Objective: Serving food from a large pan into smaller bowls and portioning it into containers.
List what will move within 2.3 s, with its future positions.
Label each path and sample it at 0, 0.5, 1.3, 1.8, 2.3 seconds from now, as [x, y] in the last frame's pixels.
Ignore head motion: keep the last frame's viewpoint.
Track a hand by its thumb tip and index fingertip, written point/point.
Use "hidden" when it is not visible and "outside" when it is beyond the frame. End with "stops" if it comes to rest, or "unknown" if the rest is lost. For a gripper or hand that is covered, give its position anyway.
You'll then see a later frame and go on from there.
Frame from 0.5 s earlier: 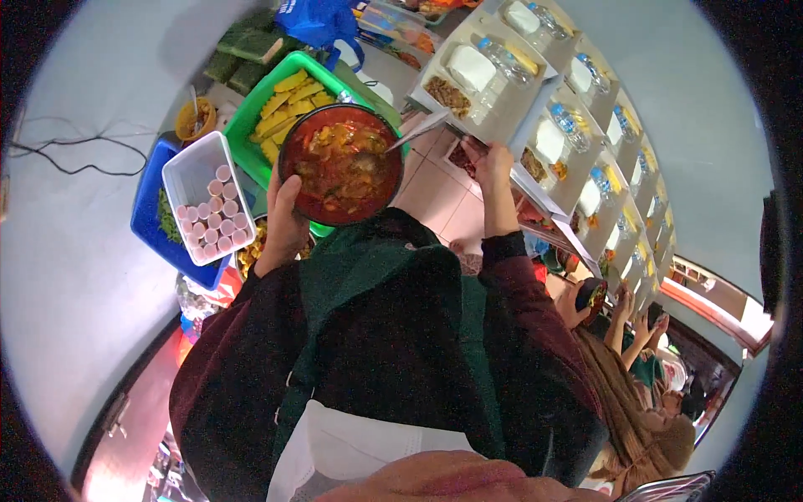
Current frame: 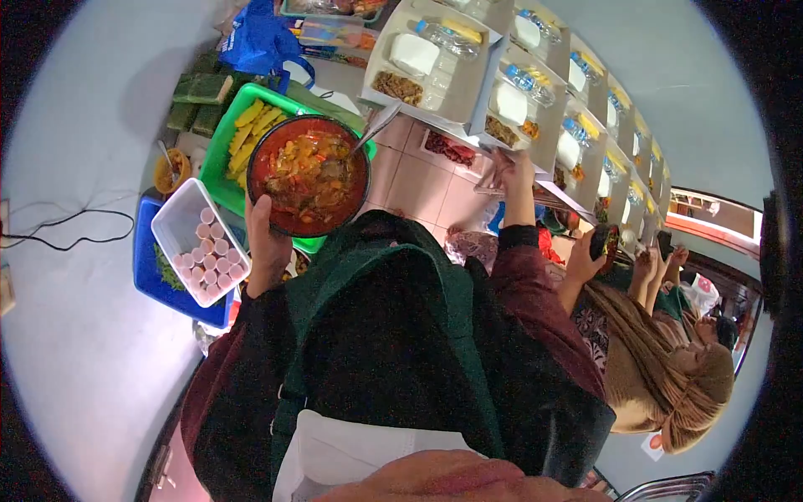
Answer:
dark bowl of red stew with spoon: [309, 176] [304, 181] [290, 168] [285, 168] [288, 157]
left hand: [263, 199]/[267, 174] [259, 205]/[265, 177] [250, 201]/[250, 179] [252, 208]/[255, 189] [253, 195]/[255, 177]
right hand: [522, 147]/[508, 148] [495, 159]/[500, 150] outside outside outside

